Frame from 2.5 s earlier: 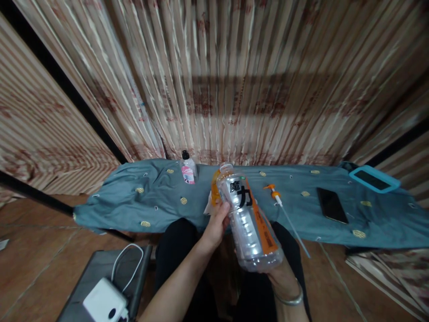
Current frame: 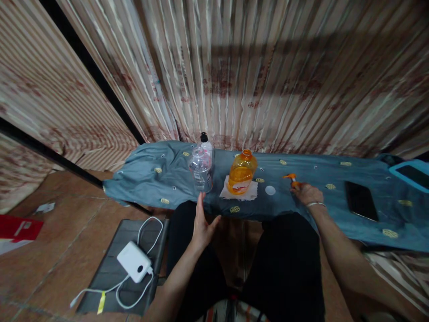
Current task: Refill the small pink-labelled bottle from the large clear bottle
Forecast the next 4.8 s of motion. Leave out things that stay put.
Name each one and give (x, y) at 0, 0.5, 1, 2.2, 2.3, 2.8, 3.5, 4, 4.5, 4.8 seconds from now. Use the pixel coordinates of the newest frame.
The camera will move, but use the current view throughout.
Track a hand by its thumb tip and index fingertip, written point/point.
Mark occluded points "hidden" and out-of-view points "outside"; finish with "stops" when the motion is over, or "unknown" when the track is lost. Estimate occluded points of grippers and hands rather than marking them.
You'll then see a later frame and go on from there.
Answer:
orange pump head with dip tube: (295, 184) (313, 183) (332, 112) (258, 135) (254, 138) (248, 142) (244, 140) (245, 137) (246, 139) (247, 140)
left hand: (218, 214)/(200, 193) (221, 217)/(208, 196) (224, 216)/(213, 196) (249, 171)/(229, 151) (250, 171)/(231, 151) (248, 174)/(234, 155) (248, 175)/(237, 158) stops
right hand: (291, 190)/(297, 189) (309, 180)/(312, 177) (332, 106)/(324, 110) (248, 140)/(248, 138) (245, 147)/(245, 143) (246, 159)/(250, 140) (243, 159)/(242, 152) (245, 156)/(240, 151) (243, 157)/(240, 148) (241, 159)/(242, 146)

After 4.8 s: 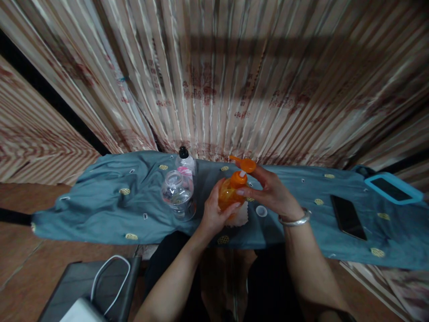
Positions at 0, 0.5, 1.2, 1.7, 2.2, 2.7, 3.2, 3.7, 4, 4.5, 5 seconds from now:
right hand: (232, 190)/(231, 169) (236, 189)/(232, 172) (238, 189)/(228, 174) (238, 190)/(228, 175) (237, 188)/(228, 173) (236, 191)/(229, 176) (232, 187)/(232, 173) (231, 187)/(230, 174) (233, 191)/(230, 174) (234, 188)/(231, 174) (232, 186)/(235, 176)

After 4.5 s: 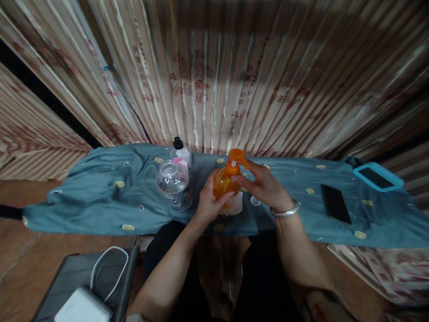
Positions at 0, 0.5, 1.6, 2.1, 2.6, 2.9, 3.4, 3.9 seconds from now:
orange pump head with dip tube: (233, 165) (232, 164) (232, 165) (232, 163) (231, 160) (222, 156) (227, 159) (225, 158)
orange translucent bottle: (225, 186) (224, 185) (224, 186) (225, 186) (225, 185) (219, 185) (221, 185) (216, 185)
white paper tissue: (235, 206) (235, 206) (235, 206) (235, 206) (223, 210) (226, 213) (248, 198) (230, 163)
left hand: (234, 192)/(220, 170) (234, 192)/(220, 170) (233, 192)/(219, 171) (234, 193)/(217, 167) (232, 192)/(220, 174) (226, 189)/(215, 176) stops
right hand: (228, 176)/(226, 164) (226, 175)/(229, 166) (225, 174)/(227, 165) (239, 179)/(244, 161) (226, 201)/(229, 195) (228, 208)/(231, 205) (249, 192)/(246, 185) (213, 170)/(217, 168)

